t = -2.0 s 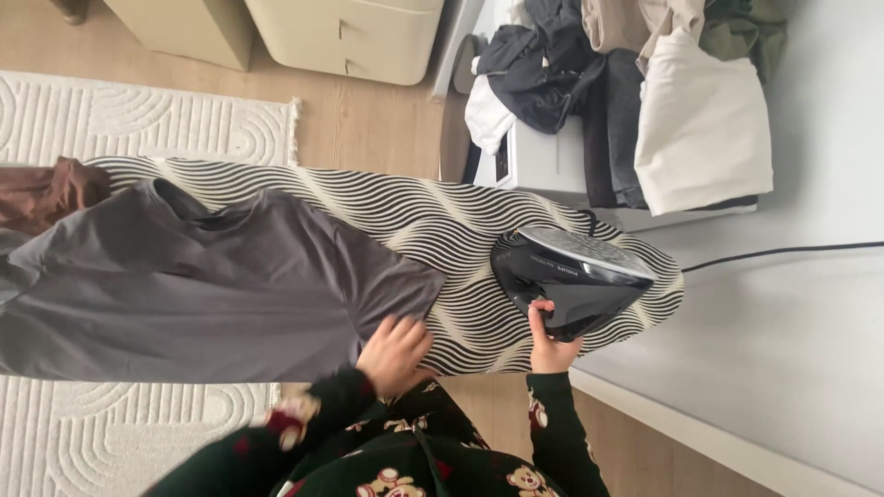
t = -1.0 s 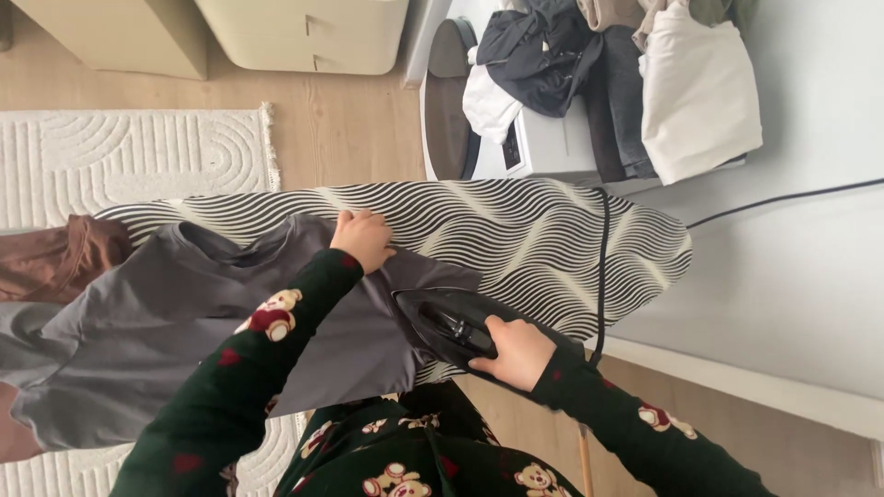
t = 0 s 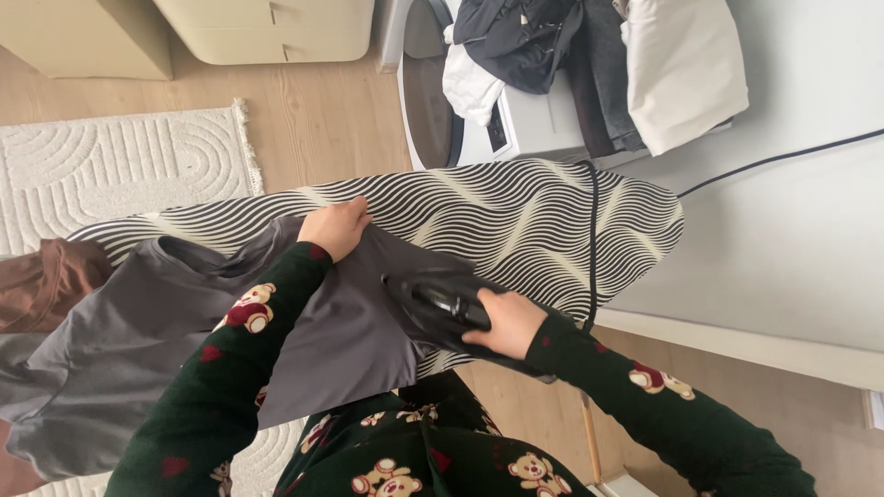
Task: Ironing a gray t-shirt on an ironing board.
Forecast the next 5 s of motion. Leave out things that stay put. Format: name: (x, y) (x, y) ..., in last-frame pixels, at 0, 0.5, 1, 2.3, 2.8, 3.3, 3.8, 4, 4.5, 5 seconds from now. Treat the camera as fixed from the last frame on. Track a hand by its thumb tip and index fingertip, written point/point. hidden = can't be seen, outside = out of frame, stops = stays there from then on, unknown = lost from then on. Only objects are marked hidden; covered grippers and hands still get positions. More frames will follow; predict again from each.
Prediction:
gray t-shirt: (173, 324) (187, 328) (256, 336) (288, 325) (366, 355) (301, 366) (337, 346) (344, 345) (335, 339) (314, 329)
black steam iron: (453, 315) (492, 341) (587, 308) (611, 278) stops
left hand: (369, 216)/(358, 216) (362, 219)/(350, 219) (434, 355)/(432, 308) (163, 412)/(126, 428) (240, 389)/(238, 378) (238, 387)/(247, 372) (252, 327)/(265, 311) (273, 324)/(257, 324) (283, 298)/(260, 304) (244, 293)/(232, 307)
right hand: (466, 338)/(484, 308) (500, 380)/(520, 350) (581, 307)/(596, 291) (371, 271)/(382, 240) (513, 370)/(517, 364) (339, 322)/(359, 304) (430, 304)/(434, 309) (407, 300)/(414, 305) (353, 266)/(368, 258) (324, 242)/(335, 239)

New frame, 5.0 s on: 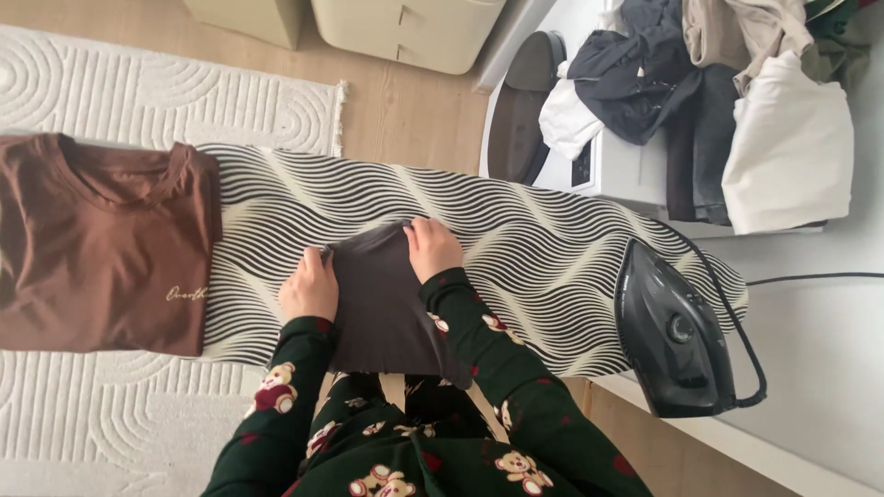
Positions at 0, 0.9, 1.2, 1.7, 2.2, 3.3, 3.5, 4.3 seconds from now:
gray t-shirt: (380, 306) (394, 323) (391, 330) (368, 336) (365, 338) (374, 322) (380, 314) (365, 325)
black steam iron: (673, 331) (661, 325) (522, 321) (430, 308) (410, 296) (440, 282) (508, 292) (601, 311)
left hand: (330, 256)/(316, 266) (388, 234)/(367, 226) (383, 231)/(361, 228) (342, 277)/(319, 284) (323, 287)/(298, 305) (305, 278)/(296, 289) (306, 280)/(294, 292) (281, 328)/(273, 341)
right hand: (410, 230)/(421, 230) (657, 332)/(673, 331) (533, 341)/(544, 305) (432, 324)/(447, 294) (418, 316)/(431, 288) (442, 287)/(463, 272) (506, 288)/(521, 276) (439, 363)/(453, 353)

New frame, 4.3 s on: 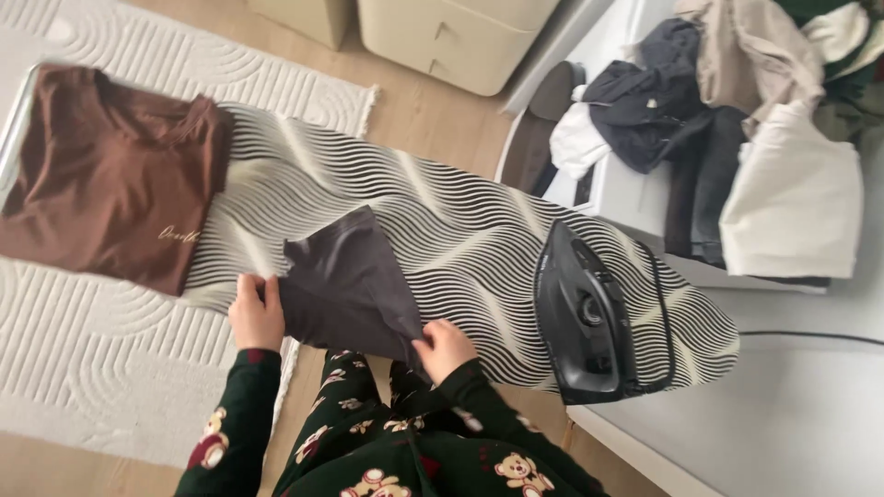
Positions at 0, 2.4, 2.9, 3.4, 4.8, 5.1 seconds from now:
gray t-shirt: (352, 290) (457, 226) (348, 178) (287, 151) outside outside
left hand: (273, 277)/(263, 288) outside (413, 229)/(427, 195) outside unknown

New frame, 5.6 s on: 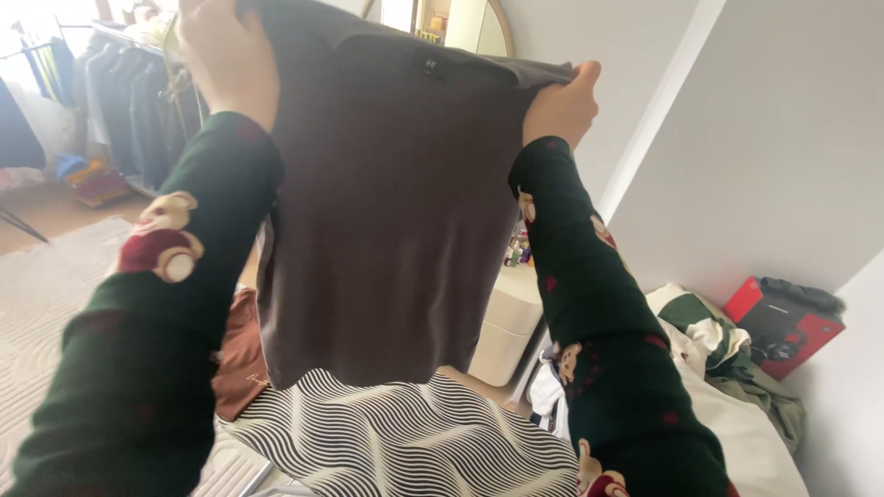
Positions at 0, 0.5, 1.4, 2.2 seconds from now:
gray t-shirt: (387, 214) (374, 226) (367, 232) (261, 239)
left hand: (244, 16)/outside (258, 16)/(262, 21) (249, 303)/(256, 287) outside/(360, 474)
right hand: (568, 88)/(569, 74) (548, 51)/(528, 37) (533, 222)/(501, 214) (402, 246)/(367, 255)

